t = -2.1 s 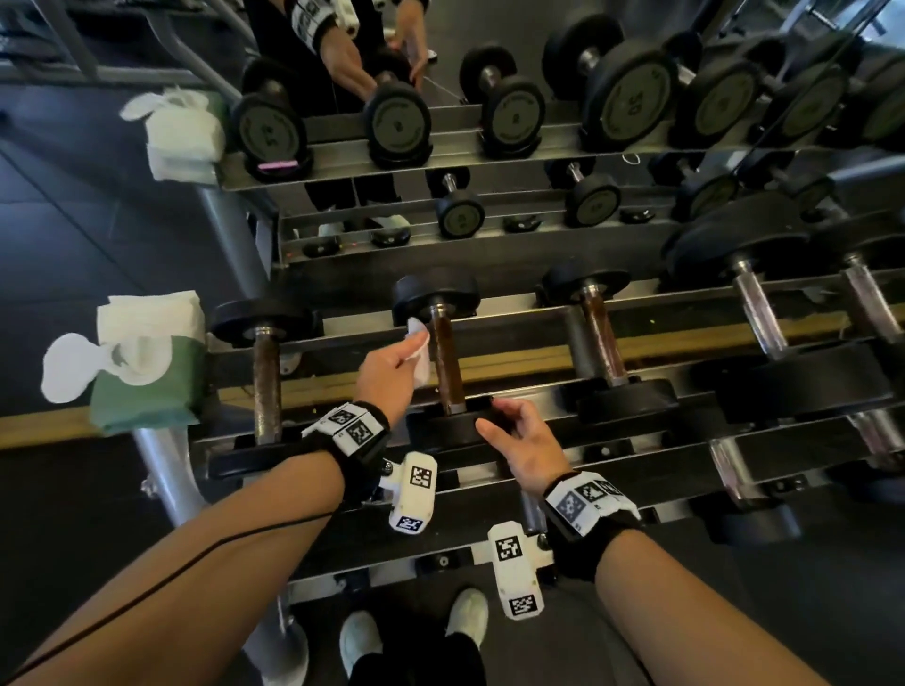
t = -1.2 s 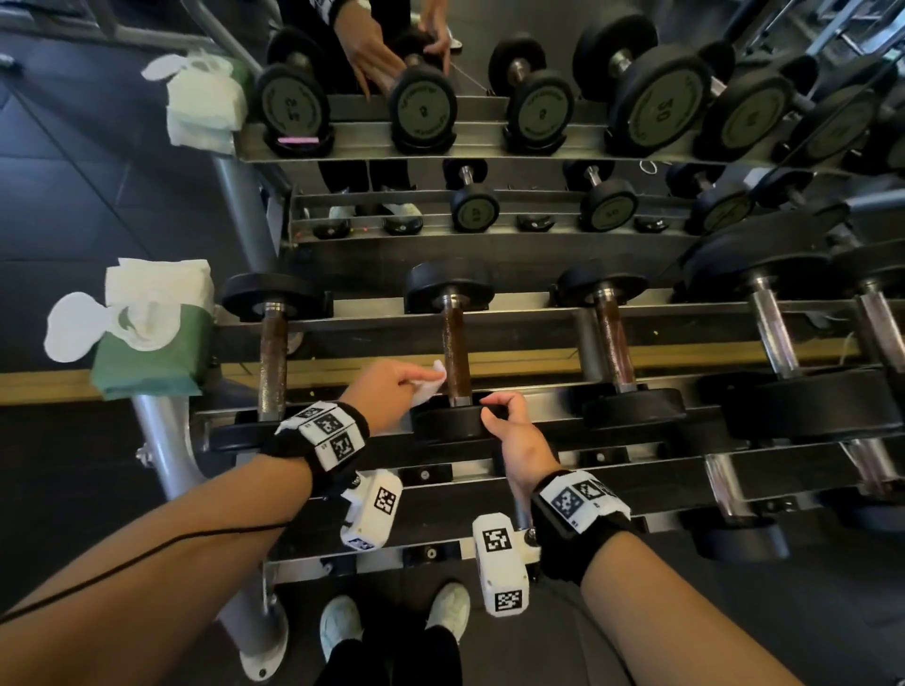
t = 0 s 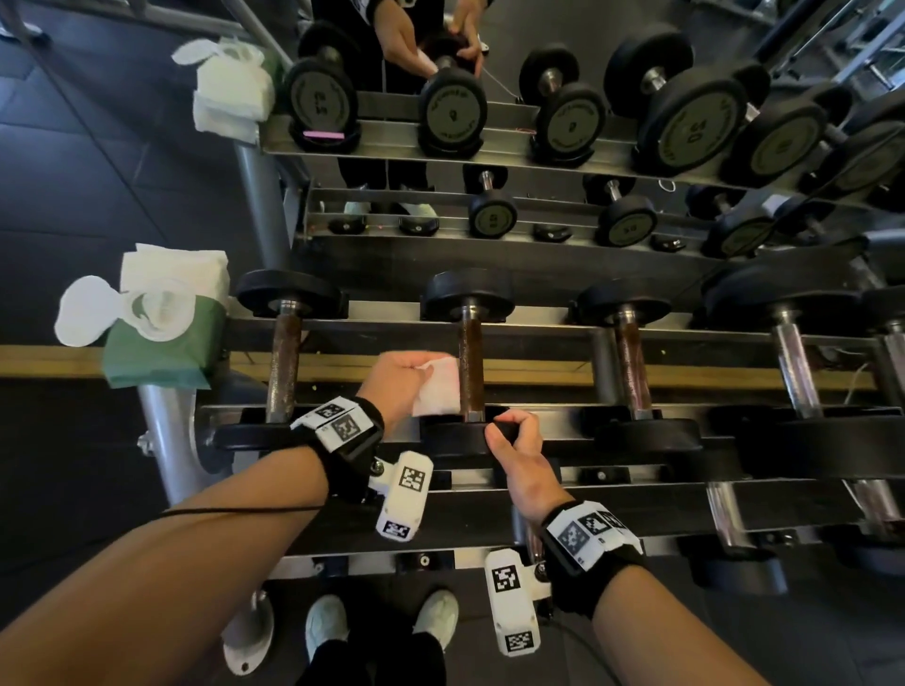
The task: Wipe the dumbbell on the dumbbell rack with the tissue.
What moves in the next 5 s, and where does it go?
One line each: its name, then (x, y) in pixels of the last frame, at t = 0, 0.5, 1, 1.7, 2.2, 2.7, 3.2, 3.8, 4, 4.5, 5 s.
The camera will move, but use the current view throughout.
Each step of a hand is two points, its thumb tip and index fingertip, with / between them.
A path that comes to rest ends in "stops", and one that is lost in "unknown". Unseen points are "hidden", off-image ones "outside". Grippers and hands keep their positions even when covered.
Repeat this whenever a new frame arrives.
white tissue: (438, 386) (453, 384) (449, 320) (460, 386) (433, 324) (474, 371) (464, 410) (455, 367) (452, 394) (442, 393) (453, 359)
left hand: (430, 366)/(452, 354) (448, 366)/(461, 347) (443, 327)/(456, 302) (436, 424)/(477, 408) (429, 326)/(441, 303) (469, 404)/(495, 398) (441, 399)/(469, 408) (455, 362)/(470, 338) (446, 380)/(466, 362) (434, 377)/(450, 340) (454, 346)/(458, 318)

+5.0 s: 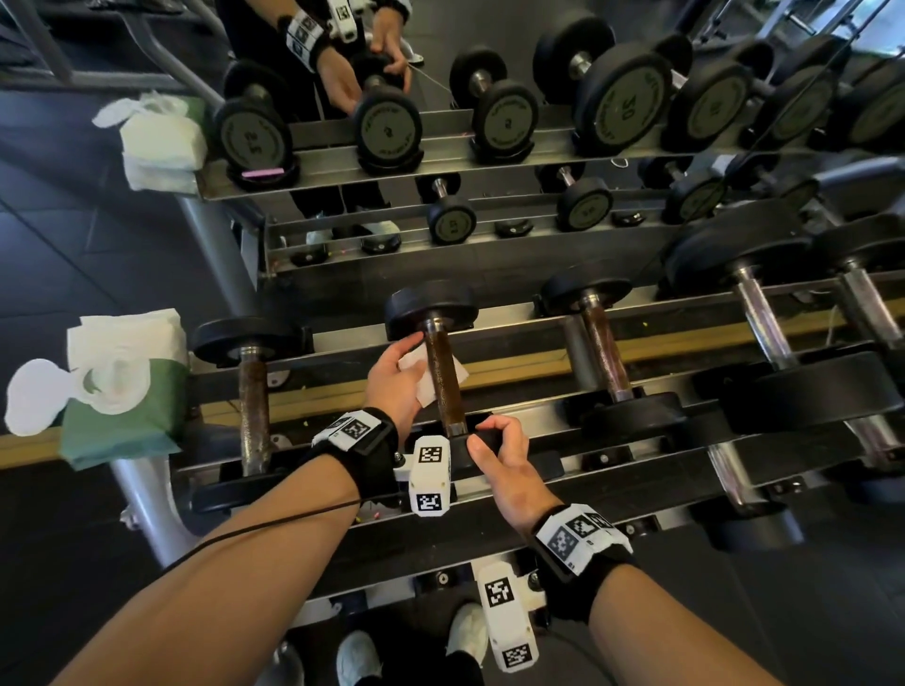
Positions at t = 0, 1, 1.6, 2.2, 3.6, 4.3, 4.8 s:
white tissue: (424, 375) (422, 409) (421, 413) (423, 412) (436, 426) (548, 372) (584, 341)
left hand: (423, 362)/(422, 333) (414, 394)/(406, 344) (409, 403)/(404, 366) (408, 404)/(417, 381) (418, 408)/(439, 372) (544, 378)/(522, 340) (580, 333)/(582, 315)
right hand: (466, 443)/(476, 432) (466, 444)/(476, 428) (466, 444)/(476, 429) (467, 444)/(476, 432) (505, 456)/(501, 424) (646, 385)/(642, 367) (654, 404)/(650, 384)

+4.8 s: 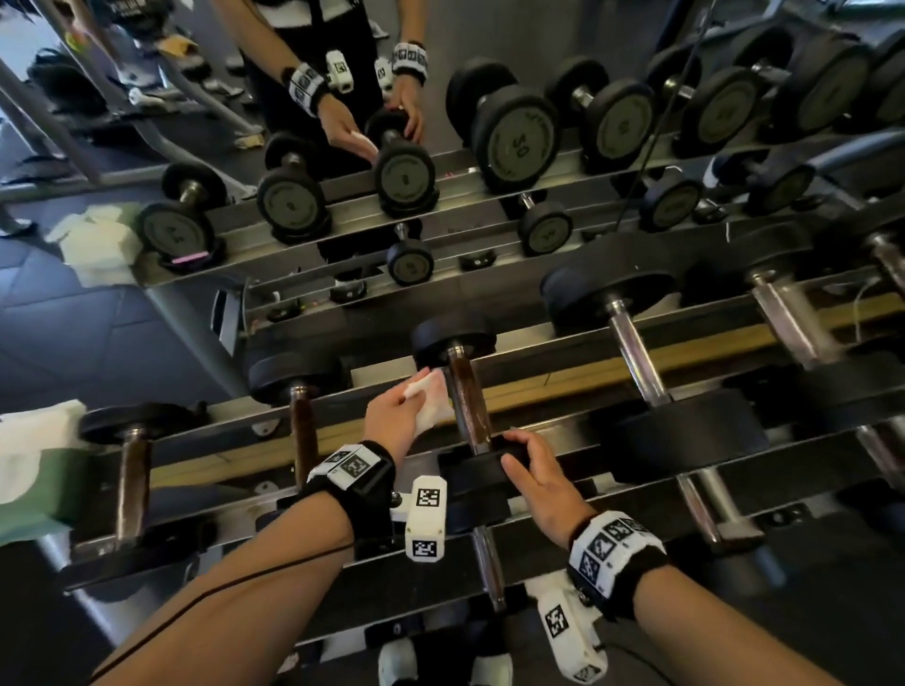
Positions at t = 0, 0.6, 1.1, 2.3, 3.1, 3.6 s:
white tissue: (431, 399) (448, 394) (445, 417) (450, 438) (433, 445) (461, 418)
left hand: (424, 392)/(431, 372) (453, 370)/(459, 360) (441, 397)/(451, 381) (456, 417)/(475, 409) (435, 427)/(460, 420) (471, 423)/(483, 427)

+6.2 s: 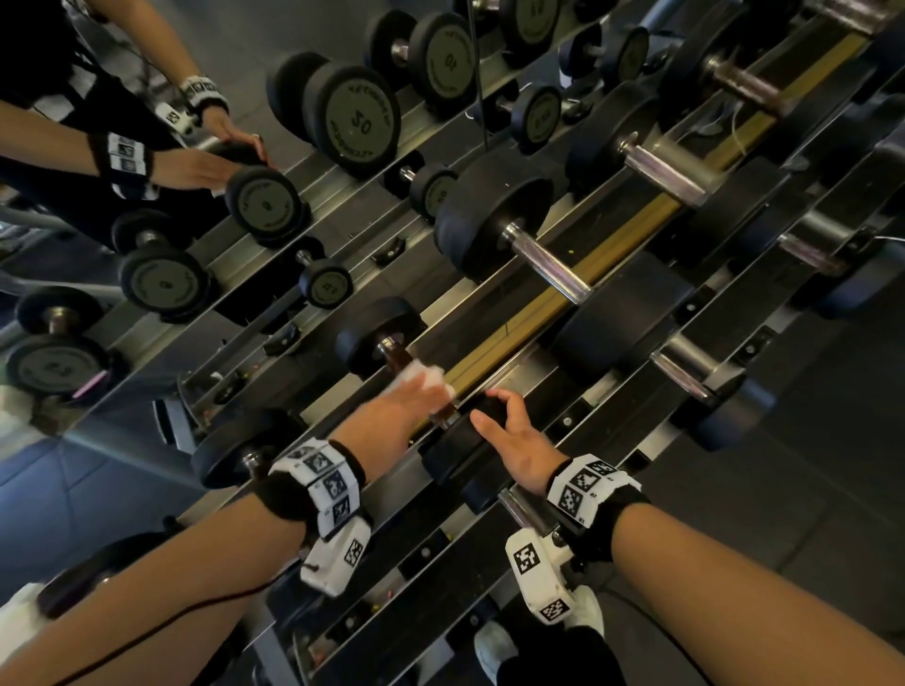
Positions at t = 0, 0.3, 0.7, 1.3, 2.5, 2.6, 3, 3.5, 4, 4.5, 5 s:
white tissue: (423, 379) (426, 367) (446, 393) (433, 377) (427, 369) (425, 365) (422, 360) (438, 407) (388, 420) (408, 405) (405, 401)
left hand: (421, 441)/(457, 402) (406, 397)/(439, 361) (427, 416)/(467, 382) (408, 385)/(445, 346) (408, 386)/(445, 363) (405, 387)/(437, 361) (406, 386)/(439, 356) (423, 429)/(456, 410) (365, 407)/(367, 385) (397, 399)/(393, 371) (395, 400)/(394, 373)
right hand: (475, 414)/(486, 391) (475, 415)/(486, 392) (477, 414)/(486, 392) (475, 415)/(486, 392) (474, 416)/(486, 392) (475, 415)/(485, 392) (476, 414)/(486, 392) (471, 414)/(484, 390) (452, 429)/(460, 406) (459, 430)/(459, 411) (460, 432)/(461, 412)

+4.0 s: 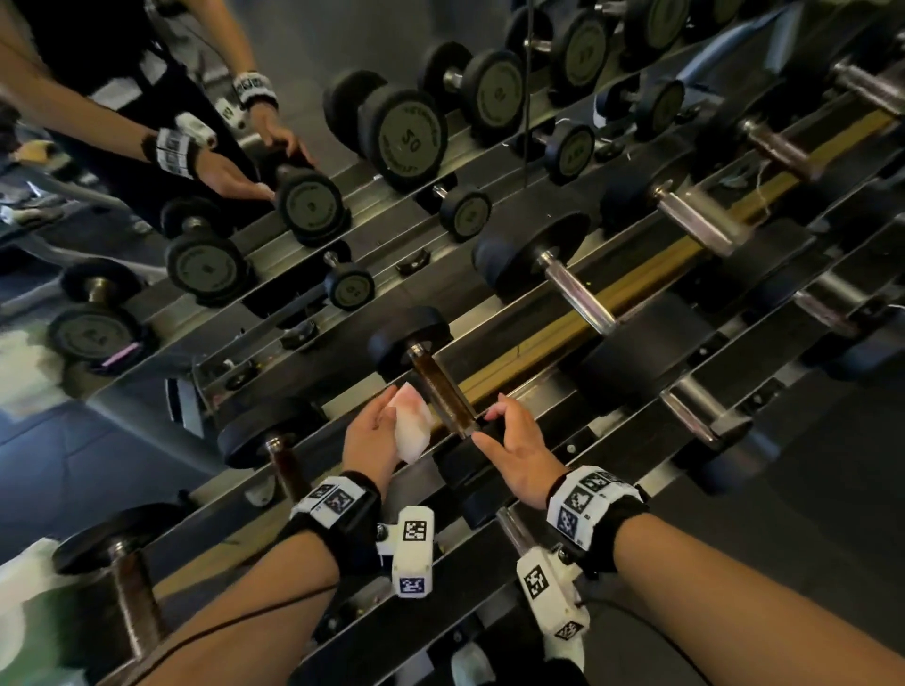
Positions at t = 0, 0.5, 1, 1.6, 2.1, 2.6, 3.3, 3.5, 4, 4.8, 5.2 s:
white tissue: (410, 423) (430, 411) (428, 406) (432, 414) (439, 413) (435, 407) (426, 405) (417, 385) (420, 398) (420, 378) (458, 421)
left hand: (390, 407)/(394, 387) (421, 403)/(420, 376) (418, 404)/(421, 378) (421, 404)/(429, 379) (427, 405)/(442, 384) (422, 402)/(428, 378) (416, 388)/(427, 369) (408, 367)/(422, 352) (416, 386)/(427, 368) (428, 408)/(433, 367) (452, 433)/(464, 406)

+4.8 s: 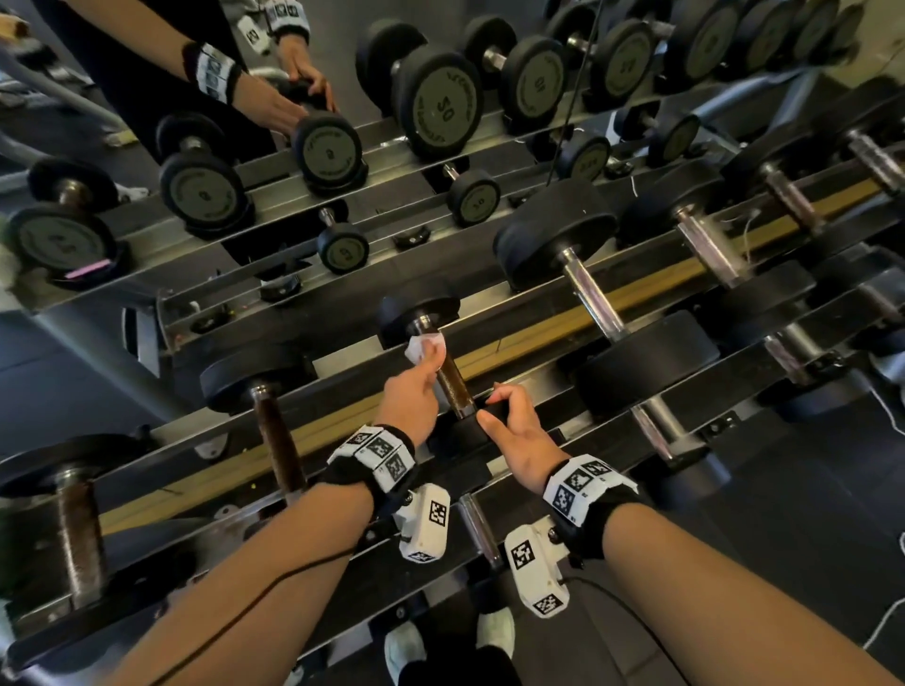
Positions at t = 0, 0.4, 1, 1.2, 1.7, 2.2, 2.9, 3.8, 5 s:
white tissue: (426, 349) (462, 398) (442, 421) (433, 427) (477, 401) (553, 331) (579, 262) (590, 280) (609, 302)
left hand: (429, 381)/(440, 341) (453, 409)/(470, 384) (424, 416)/(442, 397) (412, 422)/(428, 405) (461, 385)/(453, 360) (545, 320)/(544, 300) (578, 279)/(587, 258) (605, 293)/(599, 293) (586, 323)/(624, 301)
right hand: (477, 418)/(486, 401) (476, 418)/(483, 402) (476, 417)/(485, 402) (478, 417)/(486, 402) (571, 415)/(543, 390) (644, 329)/(634, 293) (650, 327)/(657, 290) (652, 325)/(660, 300) (663, 331)/(676, 303)

